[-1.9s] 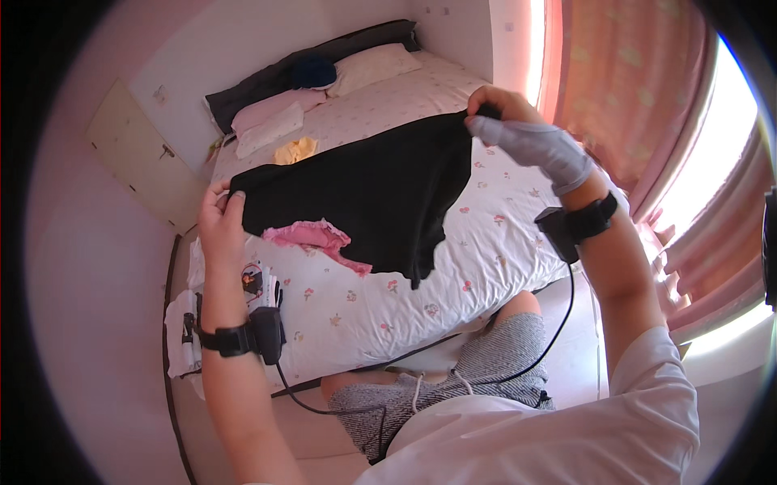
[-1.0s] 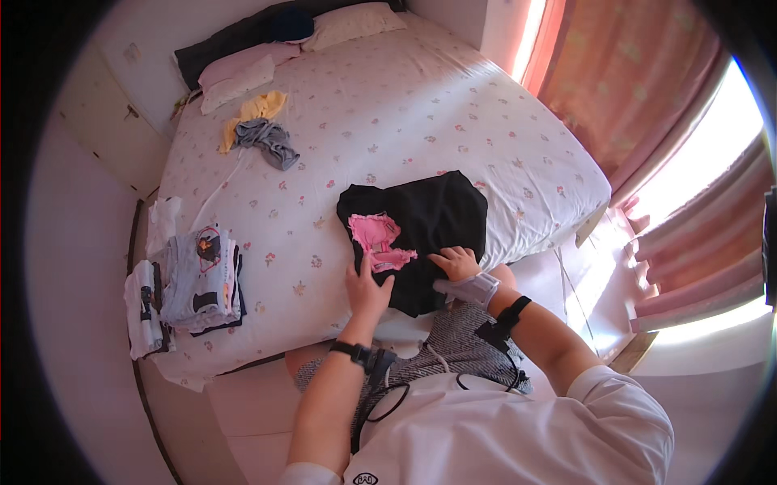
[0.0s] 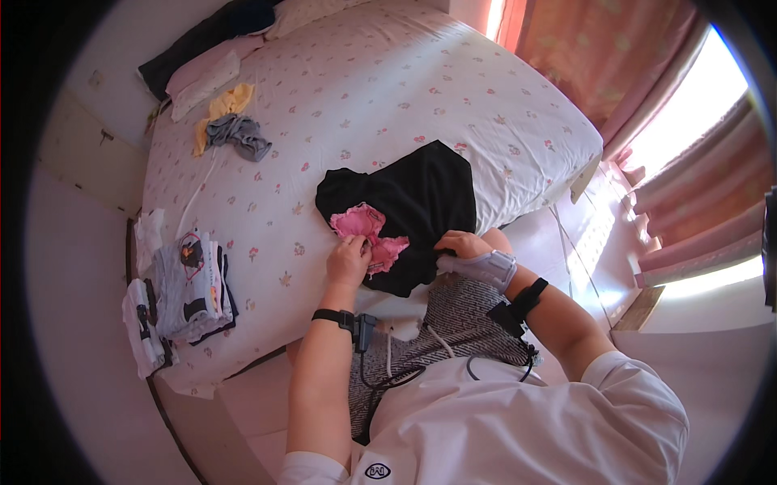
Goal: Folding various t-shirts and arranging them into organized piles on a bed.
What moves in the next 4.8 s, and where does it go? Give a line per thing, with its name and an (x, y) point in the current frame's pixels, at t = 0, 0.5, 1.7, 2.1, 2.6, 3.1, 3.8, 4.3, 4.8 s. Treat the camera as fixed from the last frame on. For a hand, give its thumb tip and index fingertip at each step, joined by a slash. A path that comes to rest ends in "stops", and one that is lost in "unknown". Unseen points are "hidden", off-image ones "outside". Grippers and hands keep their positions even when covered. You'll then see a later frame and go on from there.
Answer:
left hand: (367, 247)/(363, 239) (361, 250)/(358, 242) (380, 276)/(373, 266) (380, 280)/(375, 270) (376, 277)/(371, 263) (367, 276)/(364, 264) (371, 275)/(365, 264) (379, 279)/(373, 265) (381, 282)/(376, 265)
right hand: (444, 261)/(439, 248) (402, 242)/(395, 222) (389, 273)/(384, 260) (389, 276)/(383, 263) (392, 268)/(388, 259) (390, 256)/(384, 246) (390, 274)/(382, 261) (393, 270)/(385, 262) (395, 277)/(384, 268)

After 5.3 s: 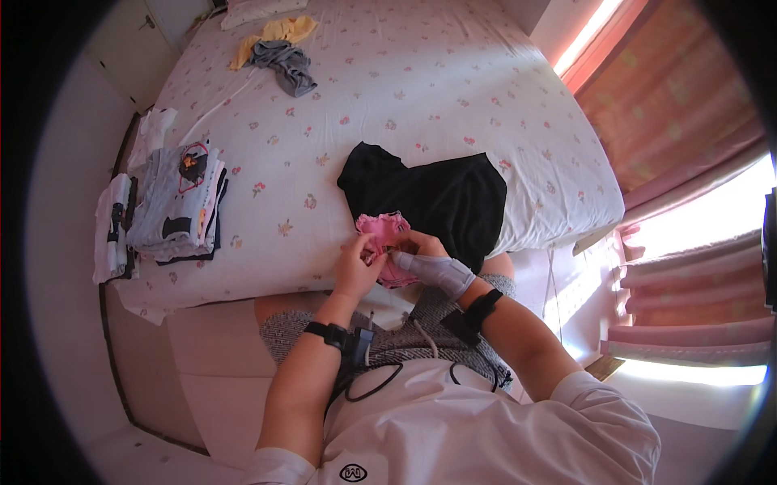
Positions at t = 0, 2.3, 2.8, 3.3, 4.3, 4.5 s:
black t-shirt with pink bow: (427, 202) (312, 158) (428, 144) (294, 164) (532, 109) (522, 202)
right hand: (396, 257)/(393, 240) (398, 256)/(382, 204) (599, 107)/(567, 95) (539, 125)/(517, 58) (599, 146)/(632, 29) (669, 166)/(652, 108)

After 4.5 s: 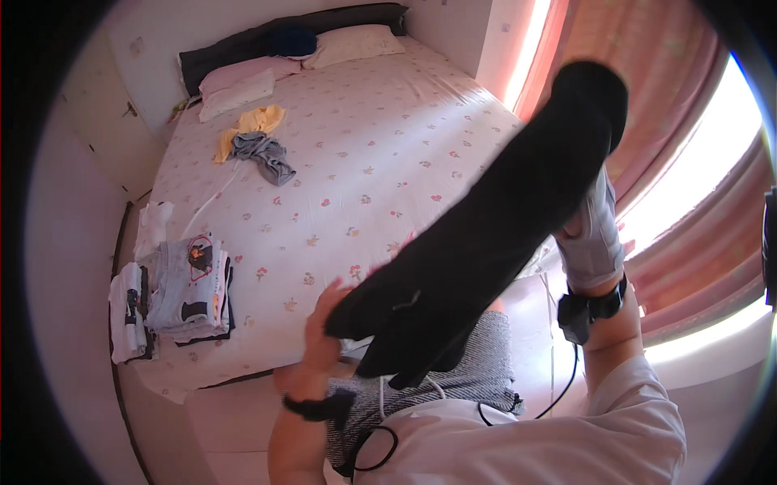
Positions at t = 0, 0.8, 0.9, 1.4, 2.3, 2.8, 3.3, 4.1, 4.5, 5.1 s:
black t-shirt with pink bow: (474, 242) (354, 232) (361, 220) (354, 220) (363, 272) (371, 254) (374, 254) (367, 252) (366, 259) (365, 260)
left hand: (351, 313)/(353, 288) (298, 244)/(274, 232) (317, 280)/(295, 265) (305, 283)/(305, 276) (278, 240)/(274, 245) (298, 213)/(294, 206) (293, 227)/(284, 224) (272, 256)/(263, 267) (273, 294)/(270, 294) (323, 340)/(317, 326)
right hand: (577, 171)/(555, 127) (441, 209)/(443, 208) (431, 240)/(437, 225) (425, 251)/(422, 244) (384, 209)/(380, 200) (423, 194)/(422, 187) (446, 190)/(448, 187) (450, 195)/(451, 196) (451, 208)/(454, 195) (451, 312)/(445, 293)

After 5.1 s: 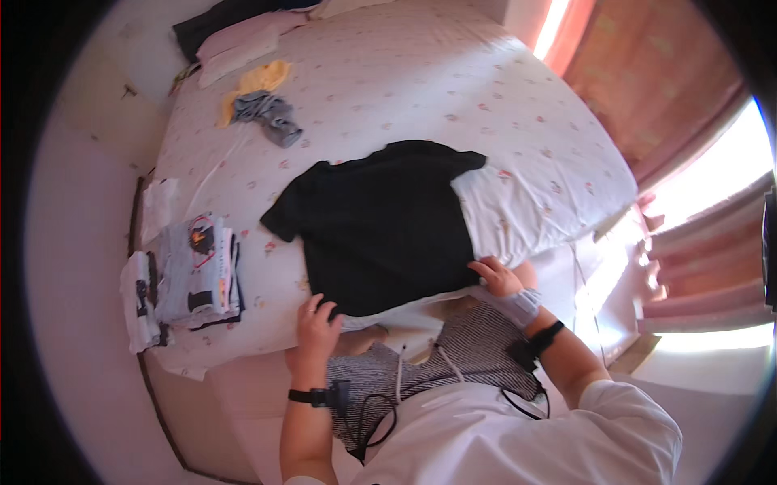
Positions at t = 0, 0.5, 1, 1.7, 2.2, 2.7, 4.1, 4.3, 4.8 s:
black t-shirt with pink bow: (382, 230) (387, 231) (384, 240) (384, 242) (387, 243) (380, 244) (384, 246) (376, 249) (368, 243)
left hand: (339, 317)/(332, 304) (332, 306)/(330, 304) (312, 331)/(316, 324) (288, 266)/(293, 280) (281, 237)/(266, 237) (254, 236)/(250, 226) (426, 172)/(426, 162) (411, 167)/(412, 159) (416, 152)/(411, 156)
right hand: (477, 287)/(472, 267) (478, 280)/(481, 260) (501, 279)/(498, 268) (492, 222)/(490, 214) (457, 151)/(455, 156) (465, 137)/(453, 153) (423, 225)/(418, 198) (422, 224)/(421, 201) (441, 204)/(446, 181)

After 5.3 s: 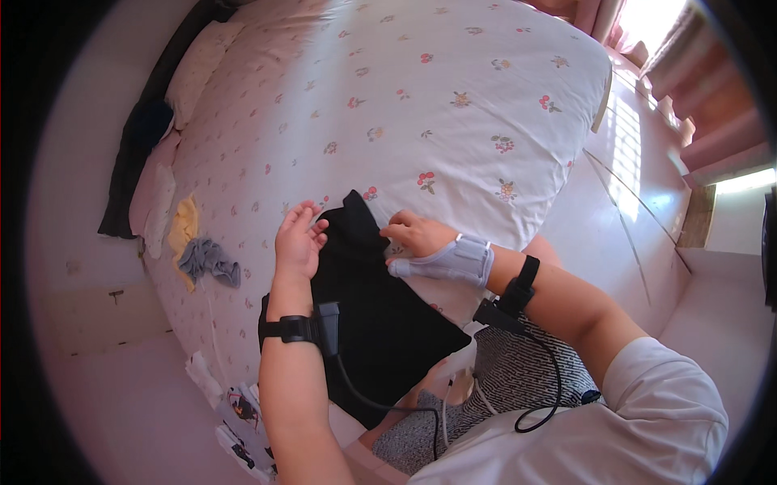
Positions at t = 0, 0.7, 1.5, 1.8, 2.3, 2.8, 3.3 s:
black t-shirt with pink bow: (358, 321) (363, 315) (371, 310) (364, 303) (364, 303) (375, 313) (377, 301)
left hand: (307, 208)/(311, 204) (337, 177)/(339, 173) (320, 220)/(306, 221) (449, 307)/(418, 275) (397, 403)/(374, 391) (320, 368)/(316, 365) (269, 300)/(261, 296)
right hand: (389, 265)/(384, 233) (399, 237)/(409, 228) (383, 171)/(387, 158) (388, 257)/(380, 224) (370, 246)/(369, 210) (311, 238)/(316, 224) (309, 220)/(317, 203)

